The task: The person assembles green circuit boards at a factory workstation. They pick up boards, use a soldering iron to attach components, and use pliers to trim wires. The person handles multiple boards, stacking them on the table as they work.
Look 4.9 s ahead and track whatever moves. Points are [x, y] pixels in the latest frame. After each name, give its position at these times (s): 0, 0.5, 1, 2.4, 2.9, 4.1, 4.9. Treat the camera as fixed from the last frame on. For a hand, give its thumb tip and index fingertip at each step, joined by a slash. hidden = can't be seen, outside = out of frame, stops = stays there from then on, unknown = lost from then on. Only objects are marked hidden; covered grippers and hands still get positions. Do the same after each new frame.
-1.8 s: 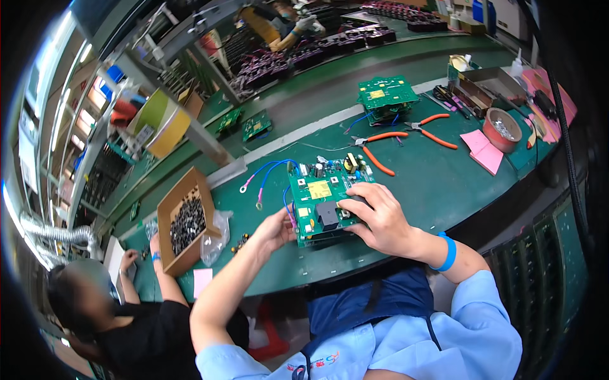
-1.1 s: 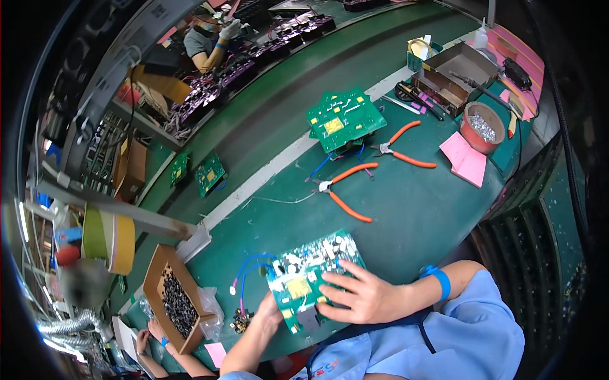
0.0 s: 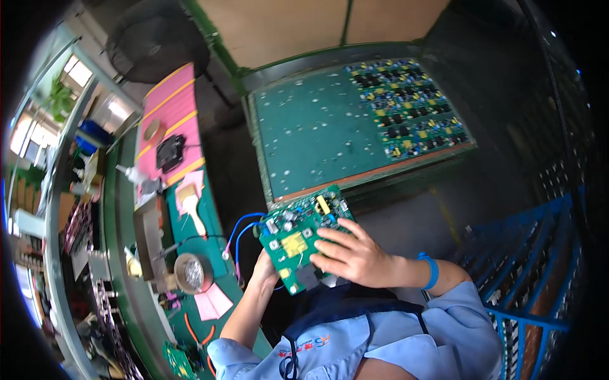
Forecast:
green circuit board with blue wires: [306, 237] [340, 161] [352, 145] [333, 85] [333, 75] [334, 80] [333, 84]
green circuit board with blue wires: hidden hidden hidden [323, 116] [299, 104] [301, 89] [301, 89]
left hand: [280, 237]/[291, 230] [316, 164]/[324, 163] [326, 151]/[333, 153] [326, 143]/[320, 124] [295, 120]/[290, 110] [330, 89]/[318, 87] [334, 88]/[319, 89]
right hand: [329, 264]/[317, 258] [351, 184]/[341, 162] [367, 158]/[357, 142] [336, 99]/[331, 91] [336, 88]/[332, 76] [367, 155]/[358, 151] [368, 157]/[360, 152]

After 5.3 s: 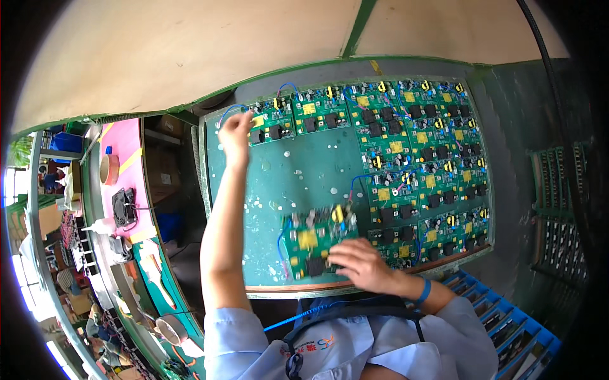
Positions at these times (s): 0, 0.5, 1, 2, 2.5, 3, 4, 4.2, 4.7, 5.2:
green circuit board with blue wires: [321, 241] [324, 162] [327, 153] stops
green circuit board with blue wires: hidden [326, 246] [326, 245] [269, 166] stops
green circuit board with blue wires: hidden hidden hidden [325, 246] [325, 246] [325, 246] [330, 210] [336, 202] [340, 198] [340, 199]
green circuit board with blue wires: hidden hidden hidden hidden hidden hidden [316, 248] [298, 250] [277, 216] [281, 206]
left hand: [249, 112]/[250, 117] [322, 278]/[320, 247] [317, 274]/[318, 256] [260, 191]/[258, 173] [266, 191]/[264, 173] [268, 190]/[266, 172] [311, 274]/[310, 259] [290, 277]/[289, 265] [269, 244]/[268, 231] [274, 234]/[273, 220]
right hand: [340, 271]/[332, 259] [337, 183]/[328, 174] [340, 173]/[332, 163] [362, 176]/[360, 174] [367, 188]/[367, 188] [346, 250]/[347, 241] [348, 237]/[339, 225] [350, 229]/[342, 220] [352, 222]/[345, 216] [335, 232]/[336, 219]

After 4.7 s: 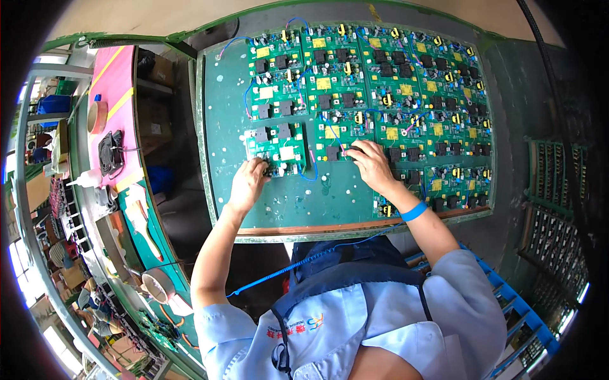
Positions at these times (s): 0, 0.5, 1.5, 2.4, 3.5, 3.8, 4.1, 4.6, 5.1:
green circuit board with yellow patches: hidden hidden hidden outside [129, 316] [128, 315] [136, 331] [164, 379] outside
green circuit board with yellow patches: hidden hidden hidden outside [131, 286] [125, 292] [130, 322] [160, 326] [159, 338]
left hand: [266, 180]/[266, 165] [272, 170]/[272, 154] [259, 279]/[252, 272] [207, 354]/[208, 352] [138, 309]/[139, 307] [137, 306]/[137, 306] [142, 325]/[142, 324] [179, 370]/[175, 367] outside/[191, 377]
right hand: [357, 161]/[350, 154] [340, 169]/[340, 155] [309, 134]/[308, 126] [159, 376]/[159, 377] [129, 277]/[129, 276] [123, 286]/[125, 284] [126, 315]/[128, 314] [154, 320]/[155, 319] [161, 348]/[158, 345]

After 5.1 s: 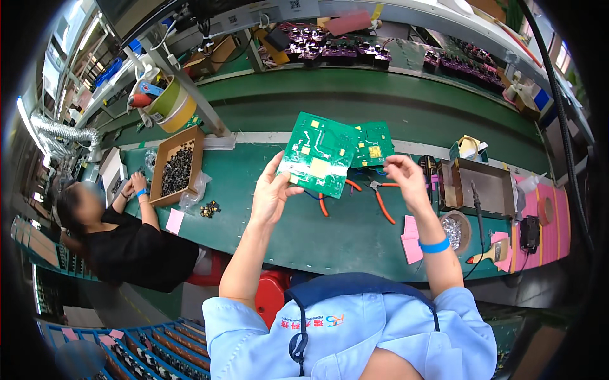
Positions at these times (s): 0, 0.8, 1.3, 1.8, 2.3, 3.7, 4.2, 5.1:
green circuit board with yellow patches: [319, 154] [314, 177] [291, 180] [281, 179] [283, 178] [275, 192] [293, 191] [286, 195]
left hand: [288, 171]/[286, 153] [297, 174]/[303, 161] [283, 172]/[292, 164] [276, 173]/[284, 170] [269, 169]/[286, 170] [270, 213]/[283, 193] [269, 220]/[268, 208] [264, 177]/[277, 181]
right hand: [390, 166]/[388, 158] [368, 198]/[364, 187] [343, 201]/[341, 190] [325, 206]/[329, 190] [322, 208]/[326, 192] [338, 193]/[329, 186] [333, 191]/[320, 190] [329, 198]/[320, 193]

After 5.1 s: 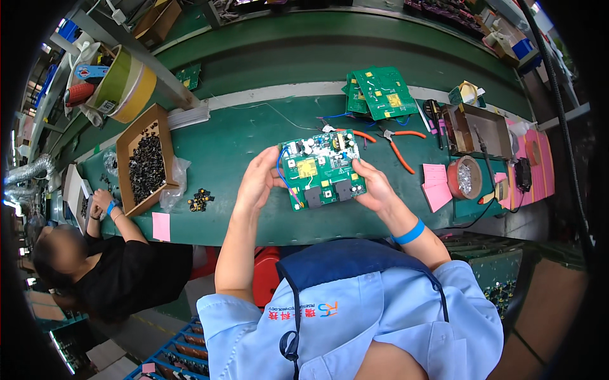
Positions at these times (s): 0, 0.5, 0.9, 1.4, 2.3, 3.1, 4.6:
green circuit board with yellow patches: [322, 169] [286, 189] [294, 197] stops
green circuit board with yellow patches: [384, 92] [384, 92] [384, 92] [387, 91] [390, 113] [338, 150] [332, 154]
left hand: [274, 149]/[289, 149] [259, 175]/[265, 172] [258, 149]/[255, 141] [360, 97]/[350, 87] [322, 113]/[333, 113] [285, 139]/[303, 130] [283, 142]/[300, 138]
right hand: [355, 159]/[340, 154] [324, 190]/[323, 182] [343, 177]/[340, 169] [418, 112]/[419, 110] [427, 109]/[414, 104] [384, 130]/[365, 125] [367, 143]/[355, 141]

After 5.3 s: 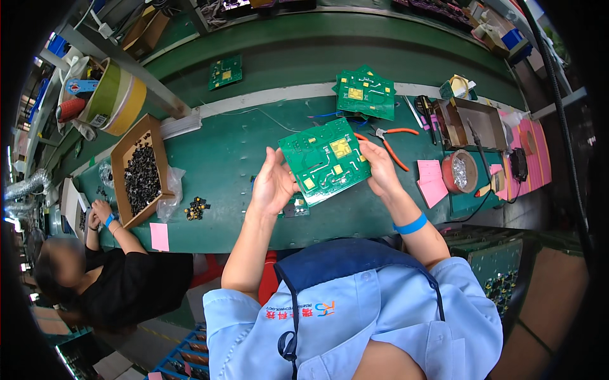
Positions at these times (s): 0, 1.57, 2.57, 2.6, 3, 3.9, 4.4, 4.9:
green circuit board with yellow patches: [324, 161] [309, 165] [295, 143] [294, 144] [309, 130] [306, 141] stops
soldering iron with dark handle: [479, 146] [479, 146] [479, 146] [481, 147] [488, 144] [424, 181] [413, 183] [422, 183]
left hand: [267, 146]/[297, 142] [267, 154]/[289, 158] [262, 172]/[272, 154] [265, 172]/[274, 153] [307, 176]/[296, 142] [315, 192]/[299, 158] [309, 195]/[293, 160] [308, 192]/[295, 159]
right hand: [362, 143]/[349, 142] [352, 148]/[338, 146] [477, 163]/[469, 161] [483, 166]/[473, 164] [495, 157]/[489, 150] [384, 178]/[389, 166] [378, 182]/[382, 172] [386, 182]/[391, 168]

